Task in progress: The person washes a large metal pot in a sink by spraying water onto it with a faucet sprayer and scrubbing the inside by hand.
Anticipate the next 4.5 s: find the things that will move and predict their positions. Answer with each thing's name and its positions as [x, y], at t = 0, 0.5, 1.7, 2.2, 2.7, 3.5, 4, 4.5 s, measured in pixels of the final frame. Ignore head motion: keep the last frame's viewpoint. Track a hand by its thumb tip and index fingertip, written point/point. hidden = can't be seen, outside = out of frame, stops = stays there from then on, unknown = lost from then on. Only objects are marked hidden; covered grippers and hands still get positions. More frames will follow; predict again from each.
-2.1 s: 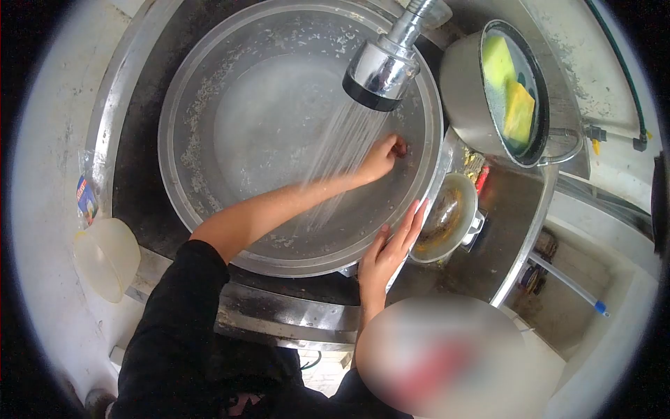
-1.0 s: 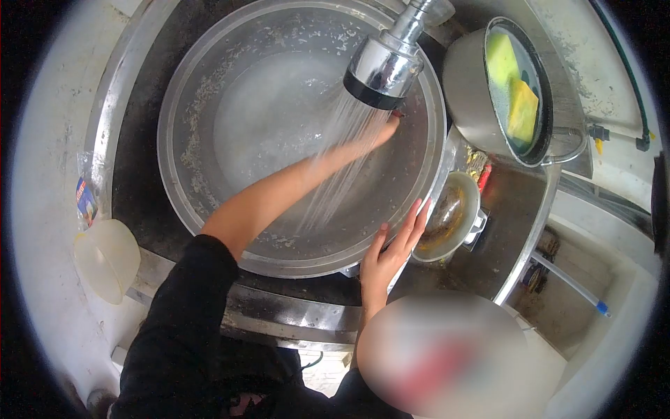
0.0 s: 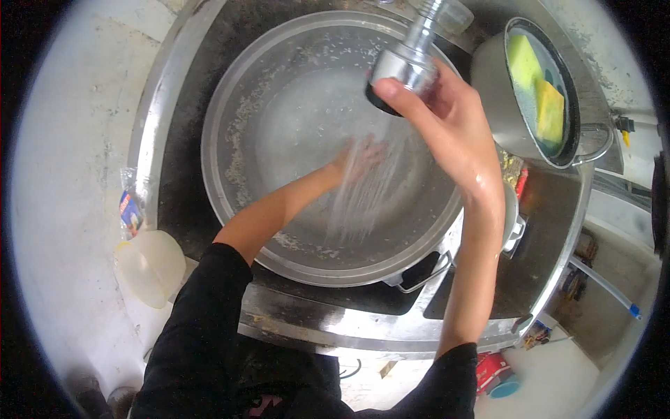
chrome faucet sprayer: [403, 73] [262, 12] [360, 8] [374, 8] [445, 27] [427, 20] [425, 24] [443, 34]
left hand: [380, 167]/[391, 146] [250, 126]/[261, 102] [297, 79]/[315, 63] [327, 53]/[356, 38] [367, 84]/[384, 60] [423, 100]/[441, 71] [424, 115]/[457, 99] [408, 106]/[441, 91]
right hand: [379, 94]/[390, 65] [237, 10]/outside [340, 26]/outside [377, 12]/outside [438, 48]/[446, 25] [428, 33]/outside [425, 38]/outside [446, 57]/[452, 21]

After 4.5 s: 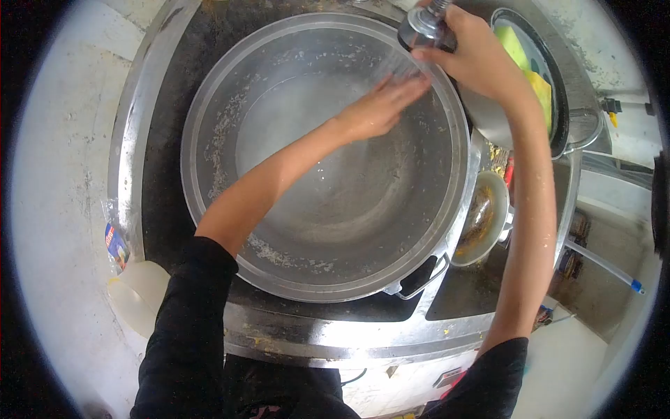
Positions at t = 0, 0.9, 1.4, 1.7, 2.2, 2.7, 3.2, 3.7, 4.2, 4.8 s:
chrome faucet sprayer: [423, 29] [439, 52] [435, 55] [434, 56] [432, 57] [431, 57] [447, 74] [453, 92] [459, 82] [443, 71]
left hand: [392, 108]/[425, 89] [405, 100]/[417, 77] [411, 77]/[419, 63] [414, 77]/[424, 58] [416, 70]/[425, 58] [421, 137]/[451, 113] [419, 156]/[419, 146] [404, 217]/[401, 204] [332, 218]/[354, 199] [389, 79]/[369, 64]
right hand: [432, 54]/[435, 15] [444, 77]/[439, 33] [438, 72]/[442, 41] [436, 76]/[443, 44] [428, 80]/[441, 49] [432, 76]/[439, 44] [455, 102]/[444, 55] [455, 126]/[450, 75] [457, 103]/[452, 57] [439, 93]/[451, 49]

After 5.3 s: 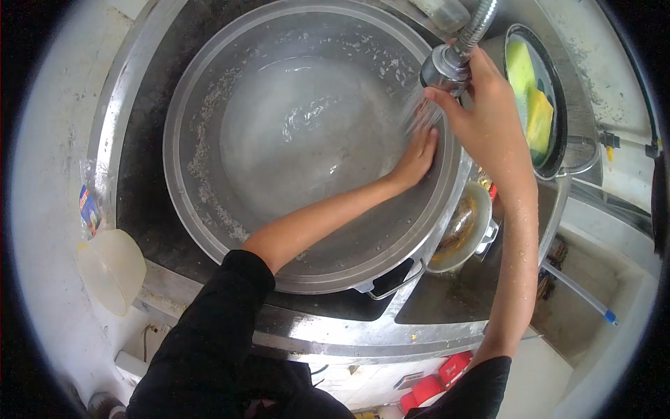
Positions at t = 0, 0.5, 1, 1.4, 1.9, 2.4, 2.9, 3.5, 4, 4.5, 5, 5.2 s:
chrome faucet sprayer: [445, 70] [444, 68] [371, 46] [359, 36] [360, 15] outside [417, 67] [439, 16] [432, 27] [324, 8] outside outside
left hand: [432, 132]/[434, 118] [428, 142]/[428, 127] [409, 98]/[413, 97] [386, 84]/[386, 82] [344, 117]/[341, 115] [337, 122]/[333, 122] [273, 294]/[271, 282] [235, 341]/[236, 336] [238, 370]/[239, 362] [204, 376]/[199, 371] [164, 273]/[155, 256] [168, 197]/[154, 180]
right hand: [437, 95]/[454, 57] [439, 93]/[457, 54] [402, 82]/[433, 55] [393, 101]/[428, 61] [340, 38]/[367, 25] [354, 44]/[380, 27] [384, 83]/[428, 66] [436, 17]/[413, 5] [467, 31]/[432, 22] [225, 37]/[293, 2] [195, 0]/outside outside

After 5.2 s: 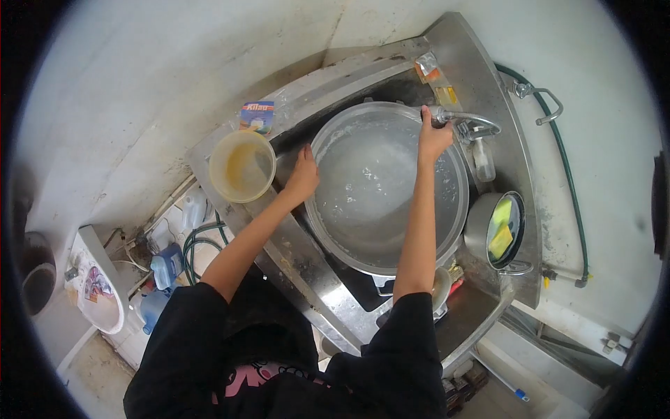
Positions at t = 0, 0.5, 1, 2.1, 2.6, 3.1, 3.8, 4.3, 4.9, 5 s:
chrome faucet sprayer: [435, 116] [433, 131] [435, 143] [447, 186] [434, 154] [439, 167] [454, 188] stops
left hand: [312, 163]/[309, 146] [308, 161]/[316, 152] [313, 163]/[316, 153] [311, 154]/[306, 154] [312, 153]/[304, 158] [315, 151]/[305, 161] [314, 153]/[306, 159] stops
right hand: [424, 108]/[448, 118] [430, 125]/[431, 132] [431, 140]/[434, 146] [447, 187]/[446, 188] [436, 152]/[432, 156] [441, 166]/[438, 166] [314, 212]/[321, 213] [312, 193]/[312, 189] [314, 178]/[316, 164] [314, 206]/[311, 192]

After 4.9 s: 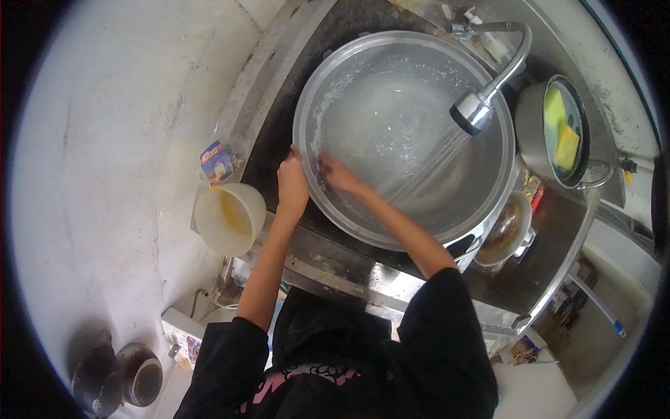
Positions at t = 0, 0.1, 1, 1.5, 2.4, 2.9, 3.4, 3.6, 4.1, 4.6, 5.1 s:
left hand: [298, 153]/[294, 153] [297, 154]/[295, 155] [299, 150]/[299, 156] [300, 154]/[298, 153] [300, 158]/[295, 145] [297, 165]/[294, 142] [298, 164]/[294, 142] [295, 167]/[292, 143] [297, 166]/[292, 141] [312, 168]/[302, 145] [490, 130]/[479, 92]
right hand: [321, 168]/[318, 152] [332, 201]/[324, 186] [329, 199]/[315, 181] [307, 153]/[312, 142] [389, 115]/[399, 103] [425, 89]/[419, 67] [426, 86]/[421, 65] [419, 81]/[411, 58] [425, 87]/[411, 69] [481, 98]/[467, 85] [415, 183]/[417, 177]

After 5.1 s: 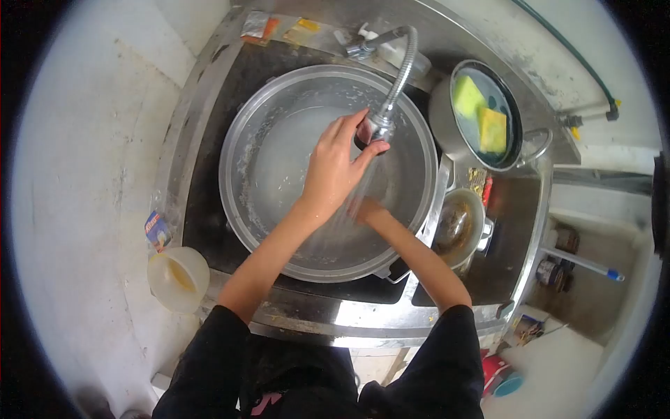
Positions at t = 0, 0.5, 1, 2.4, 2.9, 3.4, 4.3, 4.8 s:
chrome faucet sprayer: [375, 132] [288, 91] [331, 118] [303, 98] [328, 112] [332, 114] [286, 94] [296, 100]
left hand: [382, 144]/[363, 110] [302, 107]/[291, 74] [297, 126]/[285, 92] [320, 116]/[311, 71] [350, 124]/[331, 77] [302, 125]/[279, 93] [262, 267]/[264, 258] [270, 276]/[271, 269]
right hand: [347, 212]/[349, 206] [340, 164]/[328, 165] [282, 157]/[268, 169] [340, 201]/[342, 199] [335, 200]/[336, 198] [343, 132]/[340, 120] [285, 103]/[293, 103] [296, 108]/[300, 107]

